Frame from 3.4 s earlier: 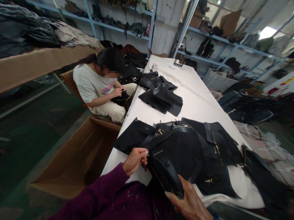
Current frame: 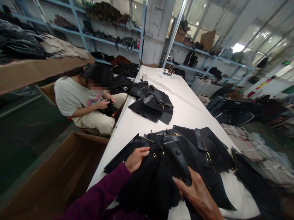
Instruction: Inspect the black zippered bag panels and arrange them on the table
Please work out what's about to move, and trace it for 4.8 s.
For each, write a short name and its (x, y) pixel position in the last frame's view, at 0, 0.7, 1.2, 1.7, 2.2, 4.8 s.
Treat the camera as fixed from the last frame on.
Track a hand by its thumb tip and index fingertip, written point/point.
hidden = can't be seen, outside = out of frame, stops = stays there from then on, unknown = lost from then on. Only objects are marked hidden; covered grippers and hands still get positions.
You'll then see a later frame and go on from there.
black handheld thread trimmer: (178, 162) (186, 166) (159, 192) (153, 179) (171, 203) (160, 178)
black bag panel with gold zipper: (142, 172) (140, 165) (133, 167) (127, 165) (135, 171) (135, 196)
left hand: (151, 153)/(153, 149) (144, 147)/(145, 147) (132, 172)/(135, 169) (135, 176)/(139, 171) (142, 192)/(143, 193) (146, 163)/(149, 151)
right hand: (173, 176)/(177, 177) (182, 179)/(187, 185) (158, 214)/(159, 211) (154, 198)/(157, 196) outside (160, 205)/(161, 198)

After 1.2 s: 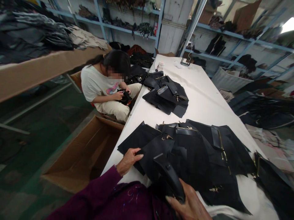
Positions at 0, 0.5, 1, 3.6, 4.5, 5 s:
black handheld thread trimmer: (170, 177) (166, 165) (182, 190) (174, 165) (187, 156) hidden
black bag panel with gold zipper: (148, 150) (143, 146) (149, 154) (154, 169) (162, 176) (159, 146)
left hand: (145, 156)/(148, 153) (148, 159)/(152, 156) (153, 174)/(154, 176) (160, 149)/(163, 138) (161, 165)/(167, 147) (167, 108)/(168, 97)
right hand: (169, 196)/(170, 193) (166, 181)/(168, 181) (180, 209)/(179, 208) (173, 189)/(174, 182) (183, 173)/(186, 175) unknown

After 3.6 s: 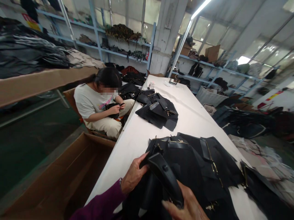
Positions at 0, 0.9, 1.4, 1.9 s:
black handheld thread trimmer: (166, 178) (176, 168) hidden hidden
black bag panel with gold zipper: (147, 183) (155, 190) (151, 158) (160, 173)
left hand: (153, 163)/(156, 152) (154, 179)/(159, 161) (157, 124)/(159, 115) (150, 156)/(149, 152)
right hand: (166, 204)/(166, 197) (174, 184)/(176, 187) unknown

